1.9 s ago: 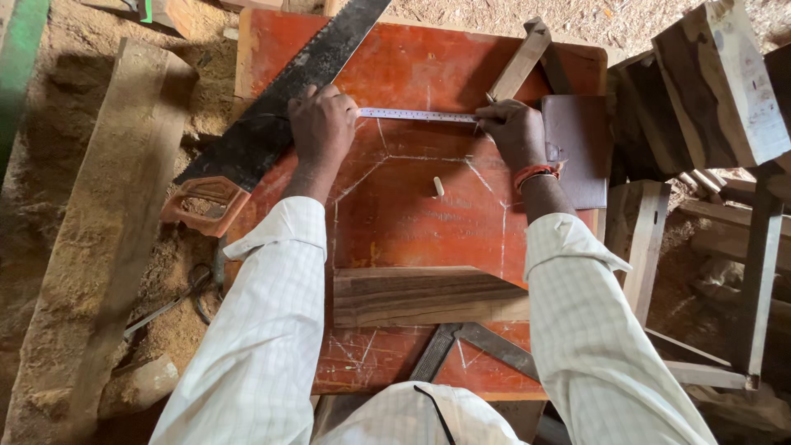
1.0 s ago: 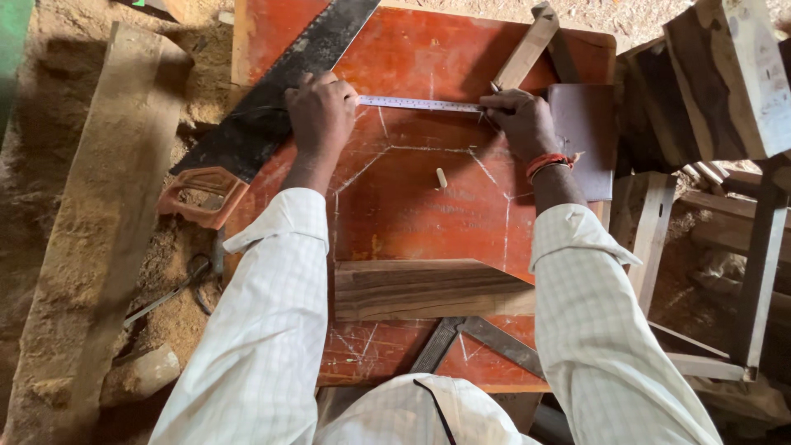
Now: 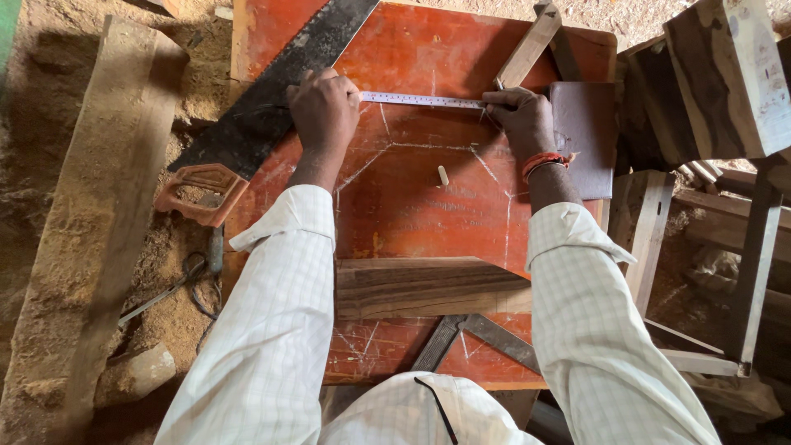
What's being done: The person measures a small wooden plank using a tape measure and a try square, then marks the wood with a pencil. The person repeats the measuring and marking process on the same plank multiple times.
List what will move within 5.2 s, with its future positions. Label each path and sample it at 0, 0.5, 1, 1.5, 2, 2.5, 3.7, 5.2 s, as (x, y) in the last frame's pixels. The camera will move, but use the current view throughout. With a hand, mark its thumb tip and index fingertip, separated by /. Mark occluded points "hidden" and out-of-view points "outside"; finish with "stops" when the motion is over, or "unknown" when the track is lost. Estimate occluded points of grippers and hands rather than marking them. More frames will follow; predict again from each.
white tape measure: (413, 99) (413, 100) (418, 109) (401, 286) (419, 303) (419, 297) (421, 309) (386, 301)
short pencil: (499, 85) (498, 88) (505, 97) (496, 245) (527, 282) (521, 269) (566, 266) (403, 314)
left hand: (355, 94)/(350, 97) (356, 94)/(349, 98) (358, 102)/(354, 107) (344, 296)/(335, 288) (350, 301)/(346, 306) (354, 312)/(348, 318) (360, 312)/(352, 318) (357, 306)/(348, 309)
right hand: (488, 110)/(487, 94) (492, 112)/(488, 98) (497, 123)/(494, 106) (492, 273)/(489, 262) (513, 305)/(510, 292) (506, 289)/(507, 279) (570, 279)/(565, 263) (391, 320)/(399, 311)

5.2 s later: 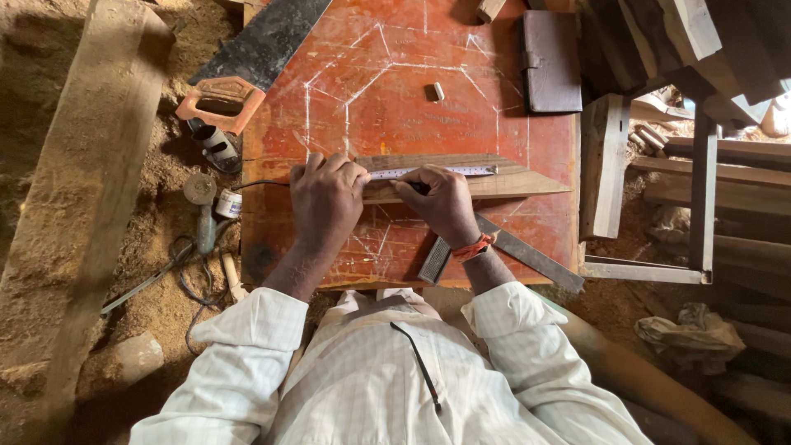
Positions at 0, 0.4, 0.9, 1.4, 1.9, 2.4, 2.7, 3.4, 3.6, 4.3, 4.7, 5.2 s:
white tape measure: (393, 173) (396, 174) (358, 240) (329, 245) (298, 251) stops
small wooden plank with a pointed end: (470, 182) (470, 182) (470, 182) (470, 182) (444, 192) (451, 188) (491, 153) (443, 171) (458, 171) (419, 177) (403, 184) (389, 177)
metal try square: (494, 236) (494, 236) (494, 236) (480, 244) (556, 245) (695, 273) (706, 259) (652, 277) (617, 233) (453, 145) (479, 146) (498, 144)
short pencil: (409, 183) (411, 184) hidden hidden hidden hidden hidden hidden hidden hidden (498, 158) (502, 163)
left hand: (367, 178)/(360, 179) (367, 178)/(360, 179) (318, 245)/(311, 243) (341, 259)/(342, 233) (458, 224)/(480, 184) (453, 218)/(488, 193) (472, 194)/(499, 192) (385, 183)/(407, 199) (412, 223)/(448, 202) (392, 243)/(419, 189) (414, 234)/(449, 206) (418, 242)/(462, 204)
right hand: (399, 188)/(405, 183) (398, 188)/(405, 185) (528, 239)/(525, 227) (505, 272)/(505, 246) (562, 281)/(577, 259) (643, 309)/(669, 303) (638, 301)/(667, 292) (582, 316)/(611, 302) (553, 278)/(579, 257) (485, 199)/(504, 132) (470, 215)/(485, 159) (473, 214)/(491, 159)

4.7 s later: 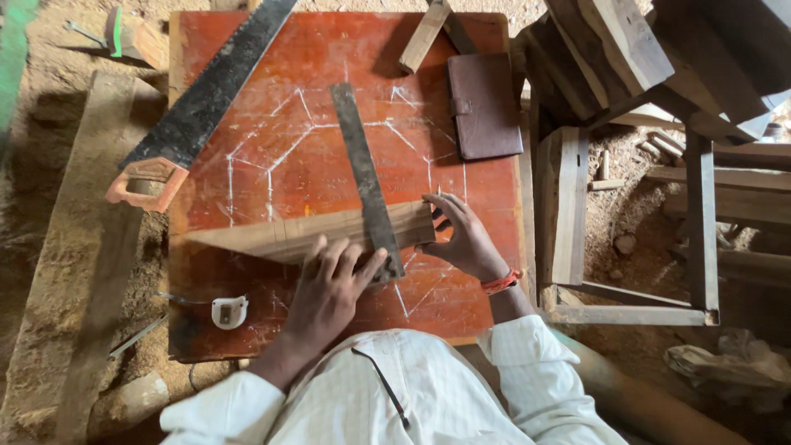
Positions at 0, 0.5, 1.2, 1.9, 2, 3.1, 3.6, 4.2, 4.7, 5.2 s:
metal try square: (370, 198) (389, 193) (387, 184) (391, 183) (391, 182) (391, 188) (389, 188) (389, 193) (390, 197) (459, 294)
short pencil: (439, 193) (444, 197) hidden hidden hidden (422, 236) (418, 216) (416, 215) (461, 282) hidden
left hand: (355, 276)/(383, 247) (362, 283)/(397, 244) (363, 279)/(395, 246) (360, 258)/(392, 235) (361, 258)/(393, 234) (353, 279)/(395, 237) (355, 278)/(397, 240) (357, 282)/(403, 239) (367, 255)/(397, 233) (403, 317)/(439, 323)
right hand: (420, 250)/(425, 195) (423, 248)/(433, 194) (423, 248)/(432, 193) (424, 248)/(430, 193) (423, 249)/(431, 193) (419, 235)/(419, 222) (413, 217)/(415, 212) (413, 217)/(413, 213) (461, 292)/(461, 282) (485, 283)/(491, 262)

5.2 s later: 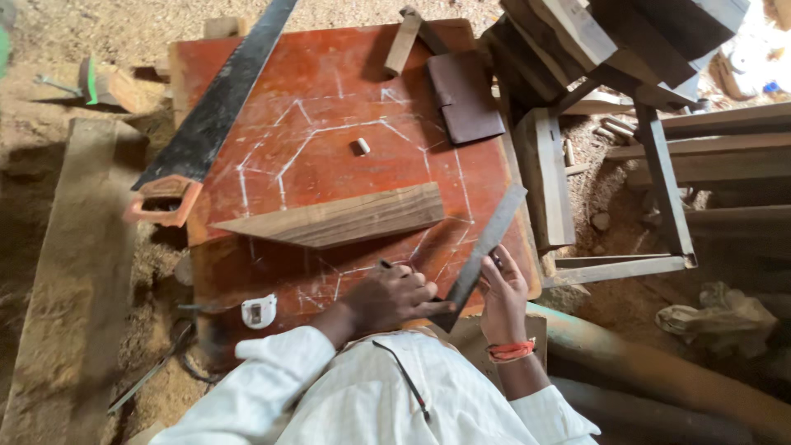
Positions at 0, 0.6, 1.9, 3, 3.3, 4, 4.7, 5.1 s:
white tape measure: (258, 311) (258, 311) (262, 353) (332, 331) (338, 273) (348, 214) stops
metal try square: (473, 269) (470, 267) (441, 292) stops
left hand: (418, 306)/(454, 306) (410, 321)/(428, 297) (297, 321)/(287, 294) (351, 326)/(348, 276) (315, 279)/(310, 276) (301, 228)/(298, 222) (309, 225)/(302, 224) (308, 225)/(304, 223)
right hand: (488, 265)/(491, 245) (482, 260)/(492, 244) (327, 236)/(331, 233) (384, 311)/(385, 308) (437, 239)/(436, 239) (424, 187)/(423, 183) (430, 186)/(428, 182) (431, 188)/(430, 184)

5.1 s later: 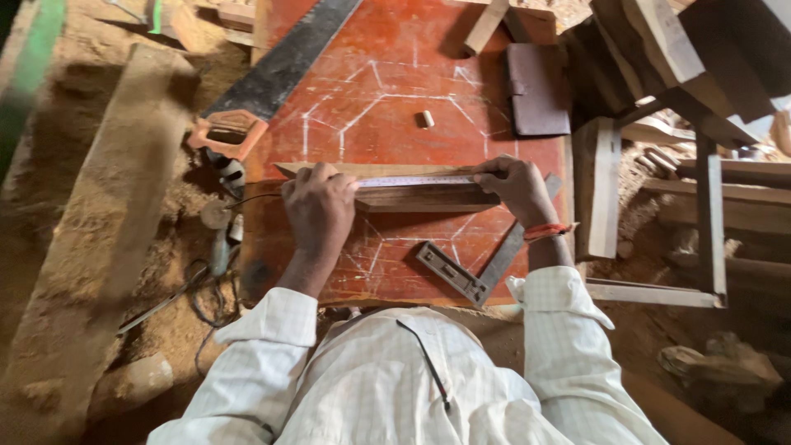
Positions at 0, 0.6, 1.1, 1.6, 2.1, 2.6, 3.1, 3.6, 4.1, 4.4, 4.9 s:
short pencil: hidden (527, 201) (578, 233) (555, 222) (469, 201) (450, 189) (466, 179) (462, 194) (453, 194) stops
right hand: (479, 177)/(478, 173) (537, 188)/(542, 174) (579, 223)/(576, 223) (562, 216)/(566, 213) (455, 204)/(452, 193) (445, 190)/(443, 183) (462, 181)/(463, 172) (454, 195)/(453, 184) (447, 194)/(448, 189) stops

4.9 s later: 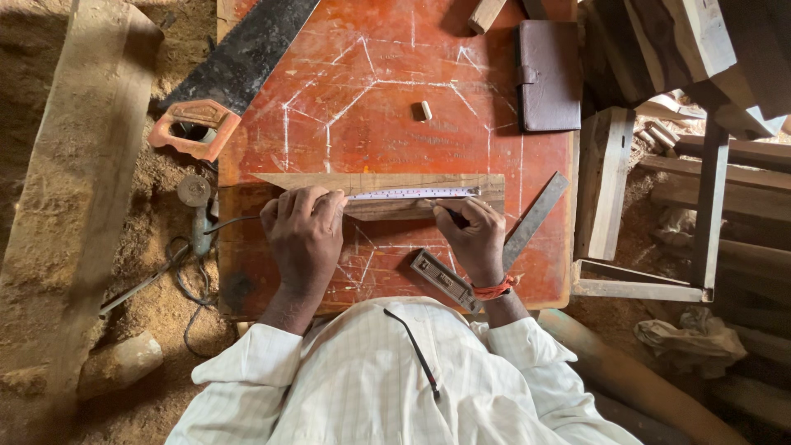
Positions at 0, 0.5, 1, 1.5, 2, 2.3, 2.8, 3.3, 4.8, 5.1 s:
white tape measure: (404, 194) (404, 193) (405, 194) (405, 195) (406, 194) (406, 194) (371, 236) (340, 273) stops
metal try square: (463, 293) (463, 293) (463, 293) (463, 293) (463, 293) (463, 293) (491, 286) (512, 269) (425, 159) (426, 159)
left hand: (343, 200)/(339, 193) (343, 201)/(340, 193) (344, 201)/(339, 192) (343, 200)/(340, 192) (345, 200)/(341, 194) (345, 203)/(341, 199) (360, 273)/(360, 244) (415, 319)/(441, 290) (400, 250)/(437, 209) (397, 250)/(436, 212)
right hand: (440, 209)/(441, 203) (439, 209)/(441, 201) (438, 209)/(439, 203) (438, 209)/(437, 203) (439, 210)/(437, 203) (495, 202)/(491, 199) (499, 267)/(521, 274) (512, 270)/(520, 260) (424, 231)/(414, 243) (424, 232)/(416, 246)

